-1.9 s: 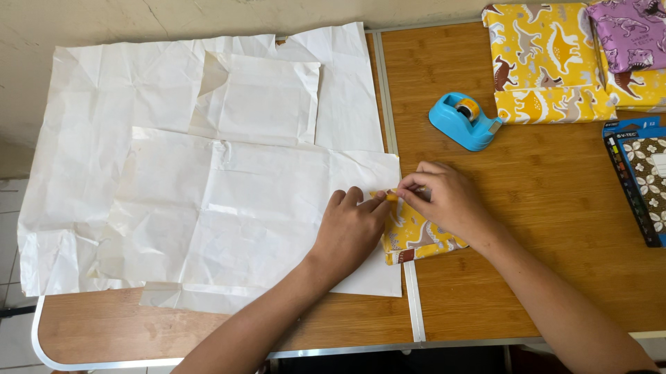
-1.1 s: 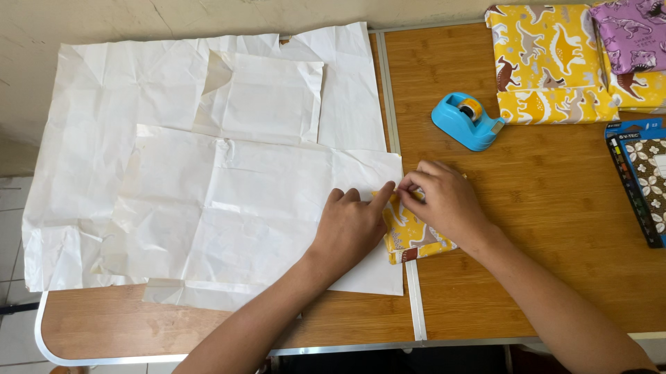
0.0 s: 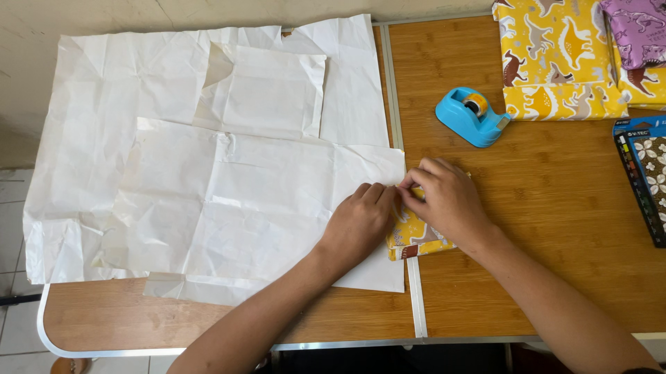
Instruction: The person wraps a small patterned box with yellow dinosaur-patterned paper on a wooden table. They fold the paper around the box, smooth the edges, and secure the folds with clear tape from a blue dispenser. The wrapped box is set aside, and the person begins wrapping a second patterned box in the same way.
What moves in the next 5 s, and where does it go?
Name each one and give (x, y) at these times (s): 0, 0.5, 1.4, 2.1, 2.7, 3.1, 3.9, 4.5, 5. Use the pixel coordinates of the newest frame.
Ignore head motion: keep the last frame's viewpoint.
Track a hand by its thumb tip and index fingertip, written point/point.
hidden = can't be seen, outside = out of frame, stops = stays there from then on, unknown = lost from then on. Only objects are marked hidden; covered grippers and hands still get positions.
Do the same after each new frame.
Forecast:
small box wrapped in yellow dinosaur paper: (416, 224) (421, 222) (419, 221) (417, 221) (416, 182) (392, 178) (398, 161) (397, 154) (403, 145)
left hand: (386, 208)/(389, 197) (385, 215)/(390, 192) (384, 204)/(390, 194) (370, 192)/(378, 178) (378, 190)/(380, 161) (375, 182)/(375, 166) (357, 175)/(353, 152) (356, 180)/(354, 145) (359, 164)/(371, 160)
right hand: (402, 193)/(409, 188) (402, 186)/(418, 177) (428, 205)/(403, 197) (437, 258)/(401, 186) (449, 185)/(417, 162) (427, 168)/(431, 139) (456, 150)/(443, 142) (436, 168)/(428, 137) (432, 177)/(432, 140)

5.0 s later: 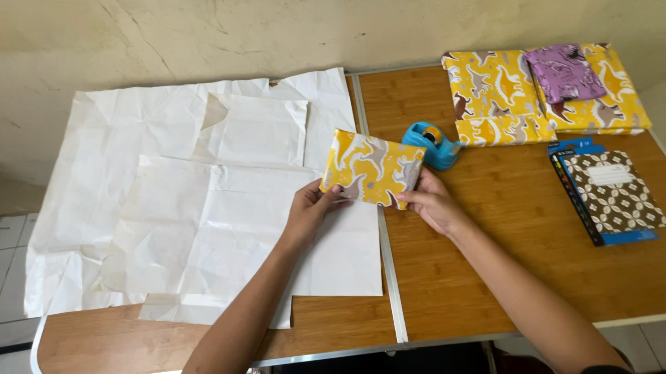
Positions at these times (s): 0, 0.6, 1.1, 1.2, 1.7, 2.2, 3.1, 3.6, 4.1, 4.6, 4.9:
small box wrapped in yellow dinosaur paper: (373, 169) (377, 185) (378, 161) (379, 164) (391, 192) (380, 190) (376, 186) (378, 198) (382, 208) (375, 179) (390, 166)
left hand: (337, 186)/(347, 183) (332, 174)/(332, 173) (356, 190)/(343, 160) (354, 192)/(343, 159) (342, 196)/(361, 169) (337, 190)/(360, 190) (358, 203)/(351, 168) (354, 189)/(361, 184) (357, 191)/(366, 191) (345, 191)/(357, 167) (360, 191)/(347, 161)
right hand: (400, 195)/(397, 164) (410, 185)/(403, 168) (399, 190)/(405, 168) (402, 184)/(402, 172) (405, 199)/(412, 186) (397, 199)/(401, 178) (405, 187)/(389, 179) (403, 192)/(390, 183) (406, 188)/(401, 169) (373, 239)/(383, 179) (401, 198)/(402, 168)

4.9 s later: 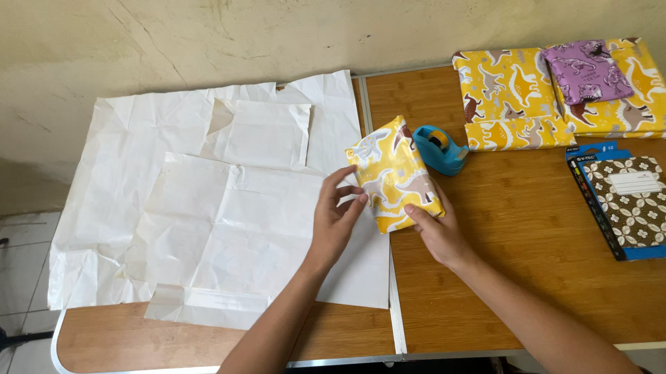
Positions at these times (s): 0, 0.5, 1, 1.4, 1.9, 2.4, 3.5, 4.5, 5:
small box wrapped in yellow dinosaur paper: (394, 176) (384, 179) (466, 153) (503, 102) (520, 97) (517, 82) (518, 75) stops
blue tape dispenser: (440, 151) (440, 151) (440, 151) (449, 153) (450, 152) (446, 154) (443, 136) (431, 122) (431, 122)
brown patterned notebook: (632, 201) (632, 201) (632, 201) (632, 201) (632, 201) (632, 201) (632, 201) (622, 195) (491, 180)
left hand: (366, 199)/(354, 168) (362, 193)/(350, 173) (438, 202)/(429, 154) (471, 188)/(469, 152) (449, 175)/(464, 155) (447, 177)/(462, 156) (433, 169)/(431, 139) (442, 177)/(441, 158) (453, 169)/(456, 162)
right hand: (409, 206)/(412, 175) (416, 198)/(416, 170) (506, 181)/(506, 152) (532, 123)/(536, 101) (484, 141)/(478, 122) (490, 115)/(484, 101) (439, 156)/(466, 118) (579, 207)/(643, 163) (458, 188)/(506, 147)

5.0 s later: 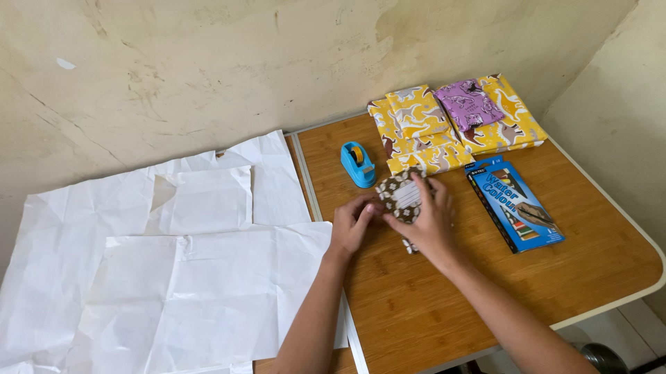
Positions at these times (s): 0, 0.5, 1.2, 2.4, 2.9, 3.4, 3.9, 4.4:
brown patterned notebook: (410, 206) (374, 224) (371, 228) (370, 228) (374, 225) (431, 187) (370, 236) (329, 263)
long strip of dinosaur wrapping paper, white-backed: (202, 212) (202, 212) (202, 212) (229, 256) (249, 243) (318, 255) (320, 266) (328, 266)
wide creased white paper sheet: (210, 296) (210, 296) (210, 300) (110, 269) stops
left hand: (375, 203)/(378, 197) (355, 199)/(353, 188) (344, 271)/(308, 235) (278, 259)/(270, 243) (291, 256)/(296, 234) (343, 297)/(362, 287) (345, 293)/(353, 285) (341, 284)/(322, 251)
right hand: (387, 218)/(415, 176) (379, 212)/(389, 182) (382, 210)/(387, 181) (384, 207)/(390, 180) (391, 204)/(398, 176) (455, 171)/(439, 157) (389, 214)/(391, 187) (389, 221)/(392, 194)

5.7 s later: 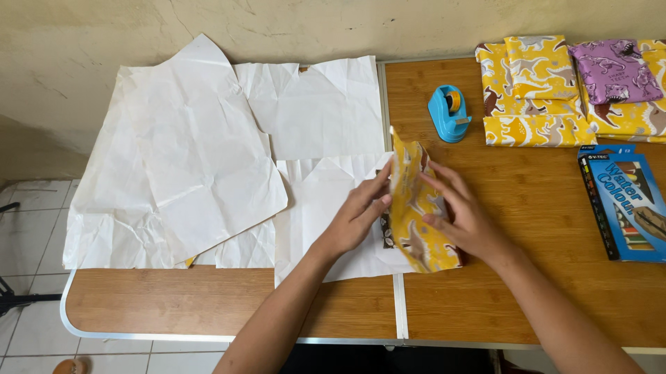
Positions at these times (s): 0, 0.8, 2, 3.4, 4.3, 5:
brown patterned notebook: (387, 223) (440, 226) (439, 222) (396, 211) (390, 202) (388, 188)
blue watercolour box: (628, 205) (628, 205) (620, 197) (454, 212) (452, 205) (599, 196)
long strip of dinosaur wrapping paper, white-backed: (380, 218) (428, 229) (424, 215) stops
left hand: (391, 195)/(393, 157) (424, 250)/(410, 192) (409, 274)/(414, 193) (375, 260)/(385, 190) (392, 251)/(399, 188) (401, 232)/(393, 175)
right hand: (422, 219)/(419, 176) (529, 164)/(499, 136) (577, 188)/(623, 161) (446, 195)/(476, 155) (458, 197)/(470, 152) (614, 177)/(627, 138)

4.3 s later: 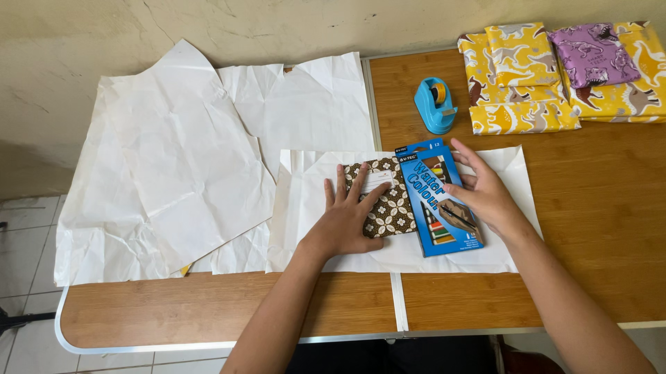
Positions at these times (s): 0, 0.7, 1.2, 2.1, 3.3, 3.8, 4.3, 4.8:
brown patterned notebook: (380, 198) (376, 185) (380, 180) (379, 190) (385, 197) (388, 196) (399, 201) (395, 203)
blue watercolour box: (439, 198) (581, 180) (582, 186) (596, 196) stops
left hand: (384, 247)/(387, 184) (393, 227)/(381, 171) (384, 223)/(385, 168) (387, 230)/(378, 172) (381, 206)/(342, 160) (377, 206)/(364, 159) (392, 217)/(392, 187) (397, 222)/(392, 196)
right hand: (446, 189)/(455, 144) (596, 161)/(606, 122) (574, 160)/(598, 132) (464, 180)/(490, 143) (503, 174)/(526, 124) (496, 173)/(523, 129) (499, 171)/(519, 131) (538, 138)/(501, 128)

